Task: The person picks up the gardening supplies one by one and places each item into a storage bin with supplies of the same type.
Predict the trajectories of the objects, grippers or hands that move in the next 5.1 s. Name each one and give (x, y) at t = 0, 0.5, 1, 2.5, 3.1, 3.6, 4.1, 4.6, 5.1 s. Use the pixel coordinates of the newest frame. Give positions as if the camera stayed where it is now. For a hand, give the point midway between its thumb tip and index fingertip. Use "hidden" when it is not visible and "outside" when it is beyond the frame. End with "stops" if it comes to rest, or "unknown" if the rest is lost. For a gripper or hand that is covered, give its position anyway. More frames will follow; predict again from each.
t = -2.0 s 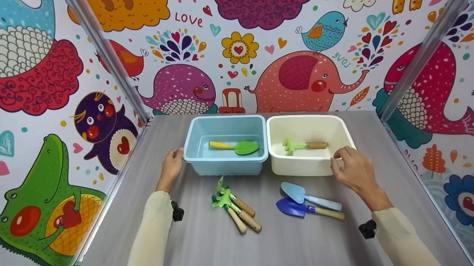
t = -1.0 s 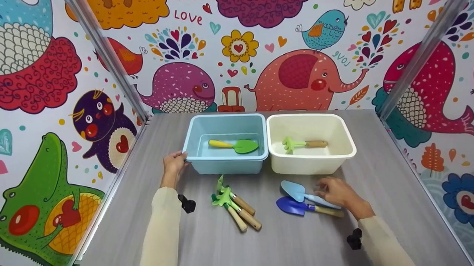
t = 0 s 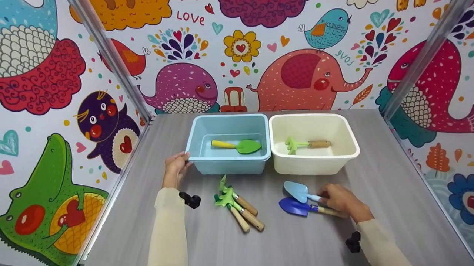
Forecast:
light blue trowel: (311, 197) (310, 195) (312, 192) (304, 184) (289, 173) (284, 164) (272, 152) (260, 148) (253, 143)
right hand: (318, 202) (317, 202) (321, 198) (313, 190) (297, 181) (289, 172) (275, 158) (263, 155) (256, 150)

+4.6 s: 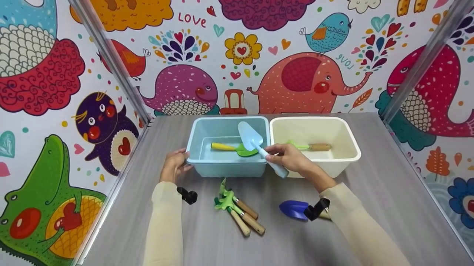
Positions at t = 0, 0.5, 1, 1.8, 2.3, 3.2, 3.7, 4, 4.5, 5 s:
light blue trowel: (261, 151) (255, 146) (247, 146) (247, 149) (243, 154) stops
right hand: (264, 158) (258, 152) (251, 151) (251, 150) (250, 154) (247, 149) (249, 144) (256, 138) (260, 136) (266, 144)

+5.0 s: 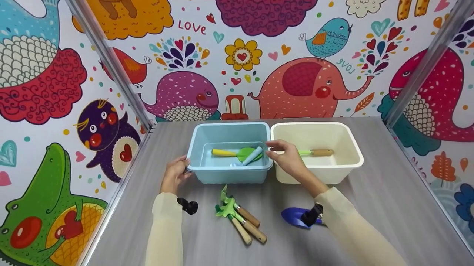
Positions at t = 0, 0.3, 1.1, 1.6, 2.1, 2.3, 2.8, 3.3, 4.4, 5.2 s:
dark blue trowel with wooden handle: (308, 219) (308, 219) (308, 219) (308, 219) (308, 219) (308, 219) (308, 219) (318, 216) (315, 217) (311, 211)
right hand: (266, 151) (274, 156) (285, 178) (297, 188) (307, 199) (311, 203) (315, 214) (318, 224) (320, 227) (315, 219)

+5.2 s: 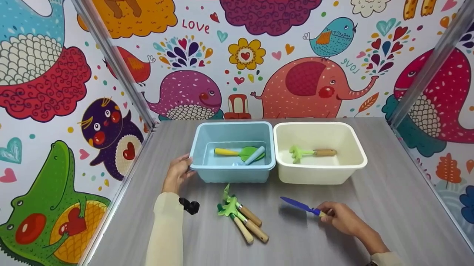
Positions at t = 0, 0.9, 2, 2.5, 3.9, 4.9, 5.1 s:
dark blue trowel with wooden handle: (315, 211) (304, 198) (285, 179) (278, 166) (254, 148) (250, 141) (249, 144)
right hand: (318, 219) (308, 206) (289, 187) (279, 177) (255, 155) (251, 148) (249, 150)

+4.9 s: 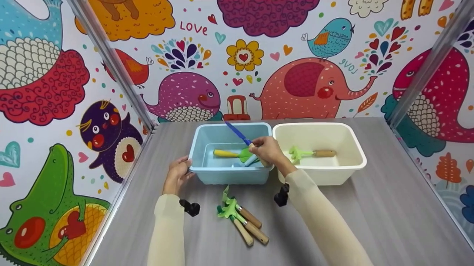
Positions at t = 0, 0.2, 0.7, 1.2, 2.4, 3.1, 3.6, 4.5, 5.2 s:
dark blue trowel with wooden handle: (249, 143) (248, 145) (246, 148) (244, 153) (238, 163) stops
left hand: (190, 162) (189, 162) (189, 162) (189, 162) (189, 162) (189, 164) (182, 177) (197, 201) (213, 201)
right hand: (250, 150) (248, 152) (246, 154) (245, 158) (245, 158) (248, 157) (257, 155) (296, 154) (328, 155)

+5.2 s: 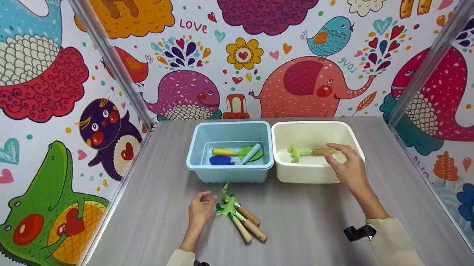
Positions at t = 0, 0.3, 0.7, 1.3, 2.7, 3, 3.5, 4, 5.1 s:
green garden fork with brown wooden handle: (240, 208) (240, 208) (240, 208) (240, 208) (240, 208) (240, 207) (240, 207) (239, 205) (245, 197)
light green rake with wooden handle: (244, 221) (244, 221) (244, 221) (244, 221) (244, 221) (244, 221) (244, 221) (244, 221) (254, 211)
dark green rake with pale wooden handle: (236, 221) (236, 221) (236, 221) (236, 221) (236, 221) (236, 221) (236, 221) (236, 221) (249, 214)
left hand: (213, 198) (218, 199) (225, 205) (238, 209) (255, 217) (253, 220) (253, 222) (257, 217) (261, 202)
right hand: (327, 153) (340, 154) (356, 152) (364, 151) (356, 157) stops

